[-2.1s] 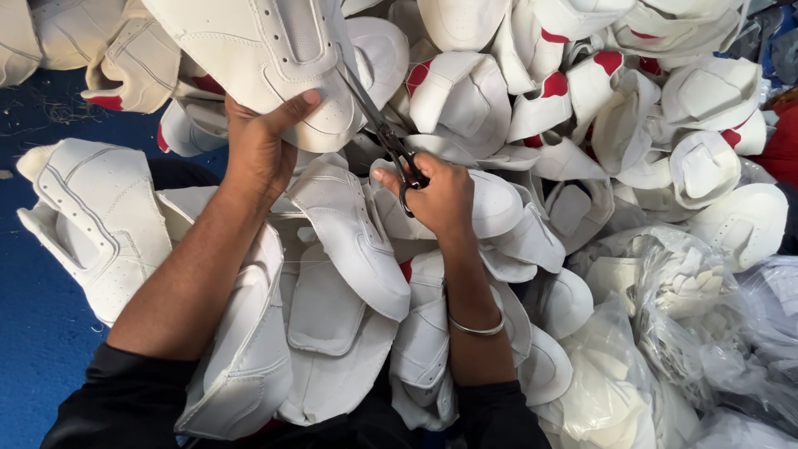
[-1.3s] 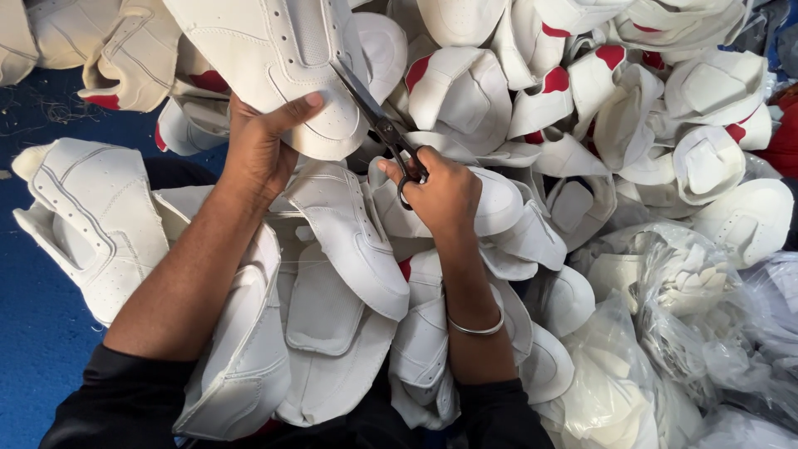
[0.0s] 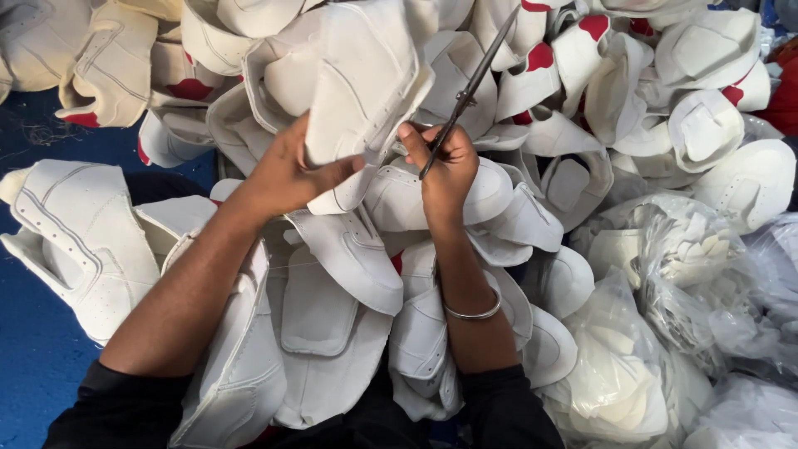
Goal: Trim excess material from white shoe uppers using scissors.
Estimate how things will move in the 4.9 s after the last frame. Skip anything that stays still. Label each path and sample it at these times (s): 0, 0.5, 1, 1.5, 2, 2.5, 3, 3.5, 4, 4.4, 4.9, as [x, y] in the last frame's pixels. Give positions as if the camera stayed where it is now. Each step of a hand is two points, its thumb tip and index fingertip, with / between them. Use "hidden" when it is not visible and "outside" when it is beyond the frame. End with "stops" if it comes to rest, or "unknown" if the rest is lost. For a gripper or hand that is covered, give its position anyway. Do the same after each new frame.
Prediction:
metal scissors with black handles: [465, 99] [564, 148] [501, 127] [454, 105] [471, 123] [479, 118] [481, 117] [472, 113] [468, 122] [474, 119] [465, 119]
white shoe upper with red heel: [364, 94] [342, 88] [321, 77] [328, 90] [284, 69] [271, 74] [393, 105] [379, 107] [371, 106] [376, 106] [373, 100]
left hand: [360, 168]/[355, 119] [346, 146]/[332, 95] [308, 106]/[303, 73] [292, 99]/[299, 71] [255, 80]/[261, 51] [303, 109]/[267, 72] [362, 178]/[367, 163] [333, 134]/[340, 86] [327, 145]/[346, 120] [328, 143]/[331, 137] [331, 132]/[330, 131]
right hand: [407, 133]/[425, 136] [503, 126]/[509, 136] [454, 124]/[467, 125] [389, 162]/[406, 132] [427, 132]/[445, 134] [423, 138]/[438, 123] [421, 149]/[414, 118] [410, 164]/[414, 121] [398, 172]/[410, 121] [403, 169]/[411, 120] [397, 160]/[405, 125]

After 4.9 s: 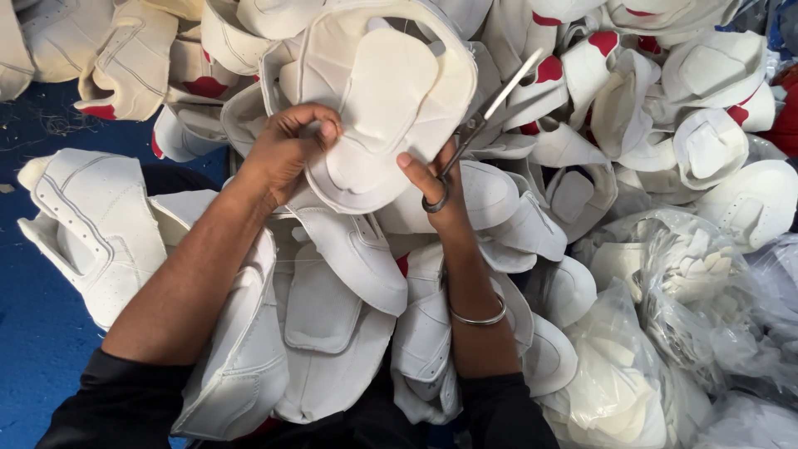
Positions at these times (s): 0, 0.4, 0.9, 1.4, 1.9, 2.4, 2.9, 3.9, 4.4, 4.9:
metal scissors with black handles: [475, 125] [384, 134] [364, 148] [352, 157] [357, 148] [358, 148] [471, 141] [478, 139] [447, 124] [459, 108]
white shoe upper with red heel: [384, 102] [318, 62] [307, 59] [309, 61] [324, 62] [318, 62] [408, 87] [395, 94] [351, 112] [364, 100]
left hand: [341, 132]/[340, 130] [297, 90]/[298, 95] [282, 88]/[285, 91] [285, 89]/[285, 92] [296, 92]/[295, 96] [287, 86]/[287, 88] [362, 152]/[366, 152] [328, 105]/[317, 82] [291, 86]/[324, 85] [358, 157]/[347, 122]
right hand: [405, 163]/[415, 128] [386, 180]/[386, 197] [391, 183]/[385, 216] [379, 207]/[389, 219] [385, 187]/[386, 212] [372, 202]/[382, 207] [395, 158]/[402, 132] [399, 161]/[415, 124] [392, 166]/[393, 150] [421, 155]/[411, 146]

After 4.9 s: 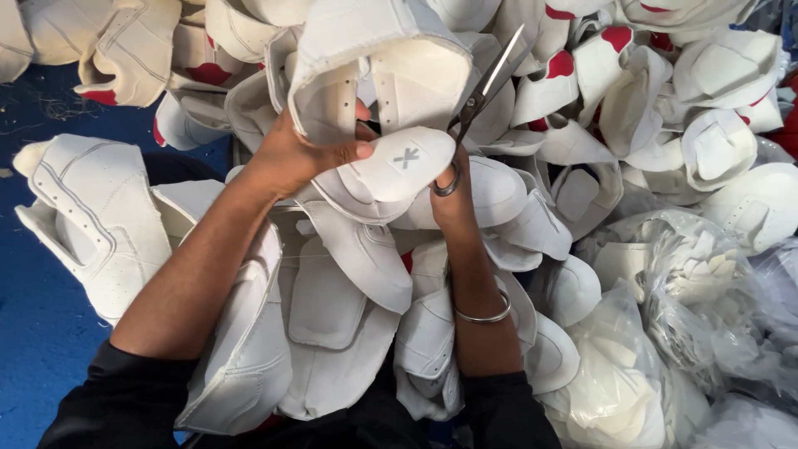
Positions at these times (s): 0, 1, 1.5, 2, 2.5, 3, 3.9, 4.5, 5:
metal scissors with black handles: [473, 105] [469, 104] [534, 130] [528, 132] [486, 119] [450, 109] [423, 125] [370, 154] [366, 150]
white shoe upper with red heel: [378, 94] [374, 140] [404, 112] [423, 111] [380, 105] [361, 104] [349, 95] [328, 72] [330, 70]
left hand: [371, 151]/[361, 115] [359, 130]/[352, 84] [319, 88]/[311, 61] [395, 187]/[398, 120] [364, 120]/[351, 71] [352, 104]/[350, 72] [323, 86]/[323, 88] [289, 73]/[294, 77] [286, 72]/[290, 74]
right hand: [433, 151]/[422, 142] [471, 145]/[439, 126] [486, 135]/[488, 119] [470, 136]/[482, 123] [409, 156]/[424, 127] [399, 151]/[409, 141] [426, 151]/[408, 177] [413, 179]/[402, 221] [410, 191]/[401, 220]

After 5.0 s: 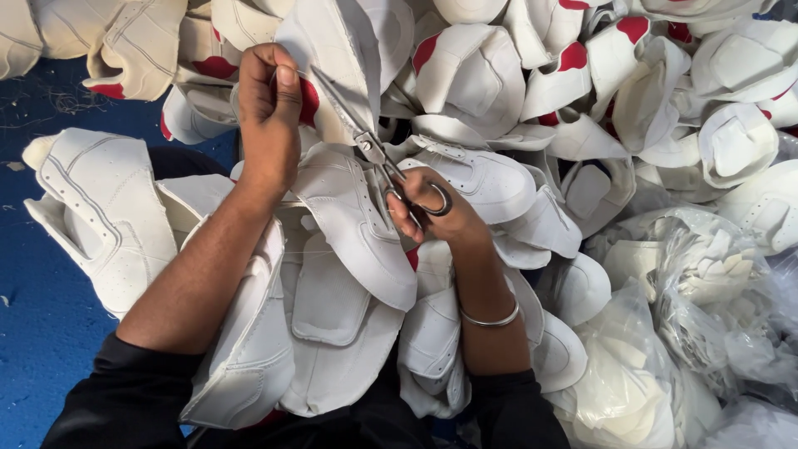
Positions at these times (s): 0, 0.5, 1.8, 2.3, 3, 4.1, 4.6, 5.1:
metal scissors with black handles: [369, 146] [365, 154] [392, 123] [388, 122] [385, 136] [393, 136] [416, 123] [370, 150]
white shoe upper with red heel: [333, 65] [344, 66] [332, 65] [327, 62] [324, 60] [336, 64] [332, 65] [314, 59]
left hand: [289, 67]/[293, 70] [290, 68]/[289, 70] [308, 72]/[300, 64] [299, 70]/[282, 58] [290, 61]/[284, 46] [298, 68]/[296, 56] [294, 69]/[293, 59] [280, 70]/[267, 29]
right hand: [413, 187]/[405, 217] [430, 185]/[396, 224] [461, 162]/[400, 198] [469, 170]/[394, 200] [460, 183]/[394, 208] [476, 157]/[426, 208] [475, 170]/[433, 204] [439, 193]/[395, 220]

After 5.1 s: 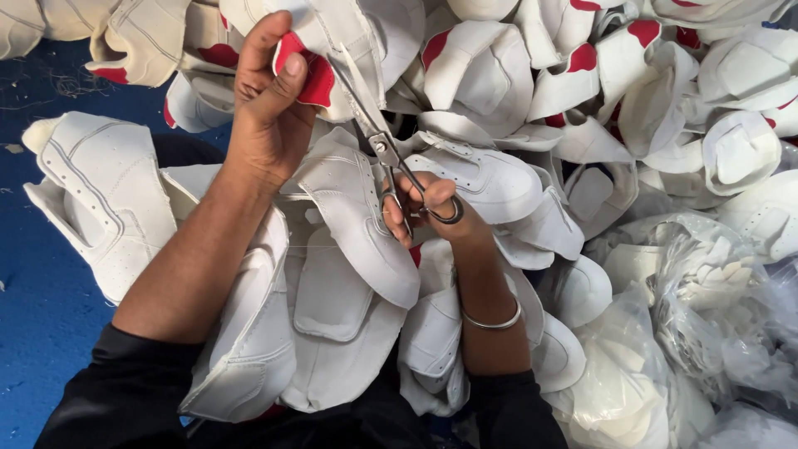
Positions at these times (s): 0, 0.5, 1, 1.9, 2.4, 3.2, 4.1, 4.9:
metal scissors with black handles: [383, 147] [388, 137] [435, 111] [406, 134] [426, 117] [424, 106] [432, 101] [431, 100]
white shoe upper with red heel: [330, 52] [342, 52] [366, 51] [360, 50] [352, 51] [360, 61] [365, 63] [376, 62]
left hand: [296, 62]/[285, 19] [306, 66]/[294, 23] [331, 82]/[319, 40] [326, 78]/[310, 43] [323, 76]/[307, 39] [331, 101]/[328, 69] [334, 97]/[327, 74] [361, 133]/[375, 110]
right hand: [452, 194]/[403, 218] [449, 190]/[399, 211] [483, 163]/[410, 182] [482, 170]/[430, 208] [448, 177]/[421, 195] [398, 149]/[446, 153] [401, 149]/[438, 150] [405, 141]/[449, 151]

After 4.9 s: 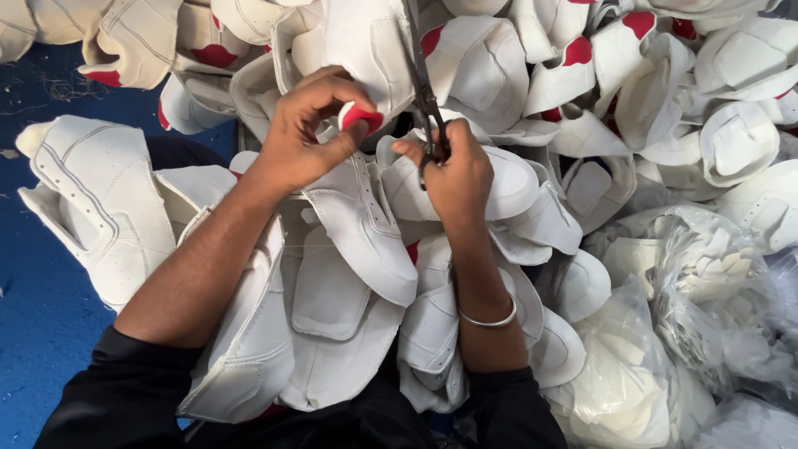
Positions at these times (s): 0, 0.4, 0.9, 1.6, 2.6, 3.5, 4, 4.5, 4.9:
metal scissors with black handles: [425, 97] [436, 99] [426, 99] [519, 121] [523, 110] [614, 194] [545, 140] [535, 142] [492, 21]
white shoe upper with red heel: [368, 60] [372, 61] [368, 61] [450, 104] [404, 108] [698, 171] stops
white shoe upper with eyelets: [495, 185] [495, 185] [495, 185] [495, 185] [495, 185] [495, 185] [448, 184] [434, 174] [437, 182]
left hand: [354, 133]/[368, 109] [355, 137]/[371, 111] [349, 137]/[370, 108] [365, 179]/[390, 173] [351, 102]/[350, 93] [338, 93]/[336, 97] [350, 113]/[351, 115] [353, 120]/[352, 119] [357, 133]/[357, 130]
right hand: [400, 140]/[444, 149] [400, 143]/[447, 143] [403, 140]/[443, 159] [454, 140]/[457, 112] [472, 153]/[457, 113] [590, 170]/[575, 173] [493, 167]/[516, 175] [504, 131]/[522, 144] [456, 55]/[495, 72]

